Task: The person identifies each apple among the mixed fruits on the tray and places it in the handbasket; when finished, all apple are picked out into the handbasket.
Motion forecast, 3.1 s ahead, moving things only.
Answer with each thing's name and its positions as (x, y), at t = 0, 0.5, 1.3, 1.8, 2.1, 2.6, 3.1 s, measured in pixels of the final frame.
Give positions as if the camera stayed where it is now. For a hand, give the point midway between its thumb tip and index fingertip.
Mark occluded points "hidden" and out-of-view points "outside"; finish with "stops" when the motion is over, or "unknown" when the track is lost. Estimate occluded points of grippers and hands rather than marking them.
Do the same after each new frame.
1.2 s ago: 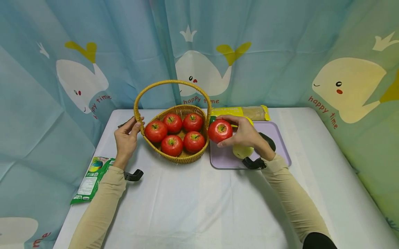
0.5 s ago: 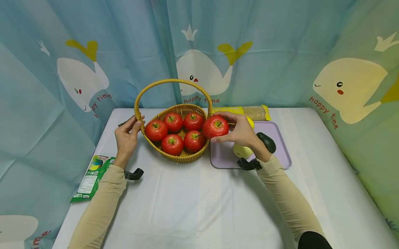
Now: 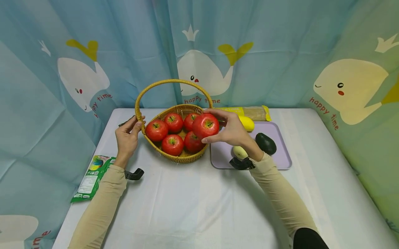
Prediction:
red apple: (206, 126) (195, 124) (184, 120) (184, 121) (182, 123) stops
right hand: (211, 125) (199, 124) (189, 119) (187, 120) (185, 122) stops

